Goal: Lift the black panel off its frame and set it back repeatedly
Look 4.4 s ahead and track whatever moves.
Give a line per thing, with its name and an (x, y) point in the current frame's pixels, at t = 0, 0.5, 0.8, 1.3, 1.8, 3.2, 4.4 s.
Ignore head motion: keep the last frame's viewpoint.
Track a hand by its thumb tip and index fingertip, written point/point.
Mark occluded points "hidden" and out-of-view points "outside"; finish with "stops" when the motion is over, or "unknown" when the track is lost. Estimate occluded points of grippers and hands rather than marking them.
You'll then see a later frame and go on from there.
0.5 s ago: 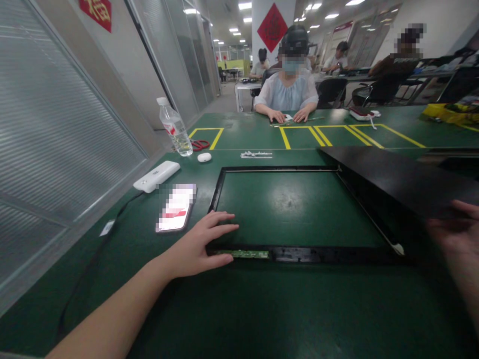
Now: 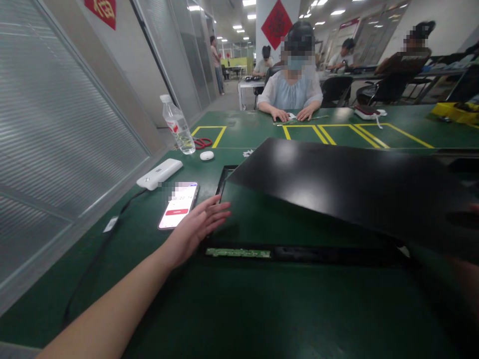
black flat panel: (356, 187) (295, 201) (275, 192) (273, 197) (286, 201) stops
left hand: (205, 209)/(222, 196) (197, 207)/(207, 185) (188, 199)/(193, 177) (194, 200)/(197, 183) (216, 209)/(215, 189) (221, 212)/(219, 195) (224, 214)/(224, 194)
right hand: (452, 219)/(463, 209) (410, 203)/(389, 195) (416, 199)/(389, 188) (404, 203)/(381, 197) (390, 200)/(383, 202) unknown

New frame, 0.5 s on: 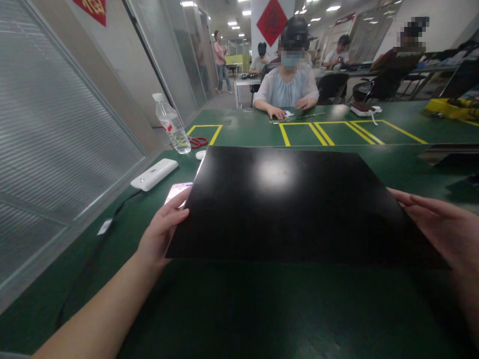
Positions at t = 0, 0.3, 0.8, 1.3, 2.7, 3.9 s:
black flat panel: (290, 199) (270, 191) (269, 196) (282, 199) stops
left hand: (191, 208)/(201, 185) (182, 200)/(187, 177) (189, 200)/(192, 183) (211, 209)/(211, 188) (217, 212)/(215, 195) (220, 214)/(220, 193)
right hand: (403, 199)/(384, 191) (410, 194)/(383, 184) (397, 199)/(376, 193) (384, 197)/(378, 198) unknown

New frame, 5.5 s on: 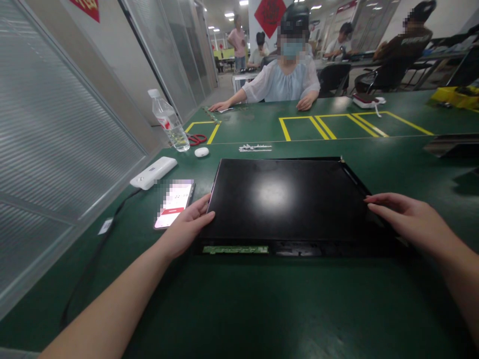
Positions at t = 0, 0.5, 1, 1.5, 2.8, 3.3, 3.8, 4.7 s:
left hand: (220, 212)/(222, 193) (220, 212)/(223, 193) (217, 215)/(216, 197) (220, 214)/(218, 201) (219, 214)/(222, 201) (219, 214)/(222, 202) (221, 219)/(219, 200) (220, 236)/(228, 227)

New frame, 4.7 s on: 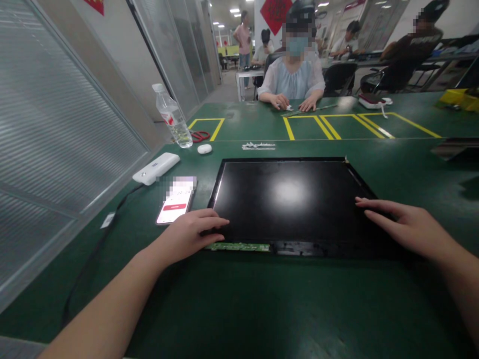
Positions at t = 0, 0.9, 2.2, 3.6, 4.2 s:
left hand: (222, 233)/(230, 225) (222, 231)/(229, 227) (208, 215)/(221, 205) (211, 211)/(218, 202) (213, 209)/(213, 193)
right hand: (365, 213)/(354, 205) (366, 213)/(357, 206) (366, 213)/(360, 206) (383, 208)/(379, 206) (381, 208)/(379, 208)

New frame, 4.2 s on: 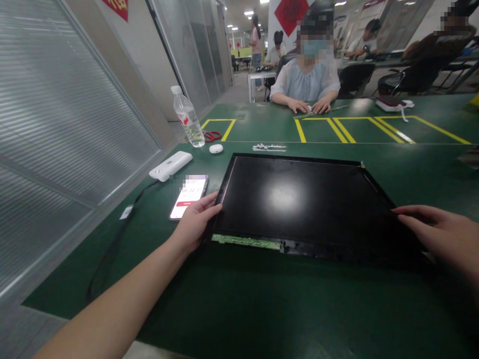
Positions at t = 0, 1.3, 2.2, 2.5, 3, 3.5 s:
left hand: (223, 207)/(223, 192) (228, 205)/(223, 189) (218, 190)/(231, 187) (227, 213)/(227, 184) stops

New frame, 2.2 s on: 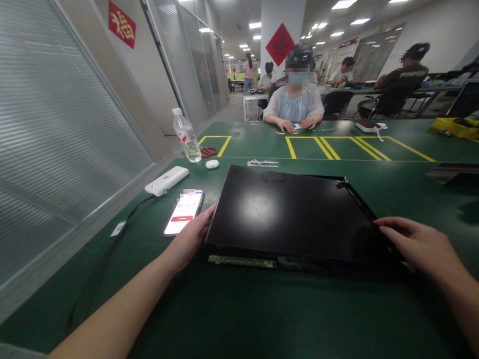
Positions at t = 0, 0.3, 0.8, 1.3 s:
left hand: (214, 205)/(227, 202) (222, 228)/(223, 199) stops

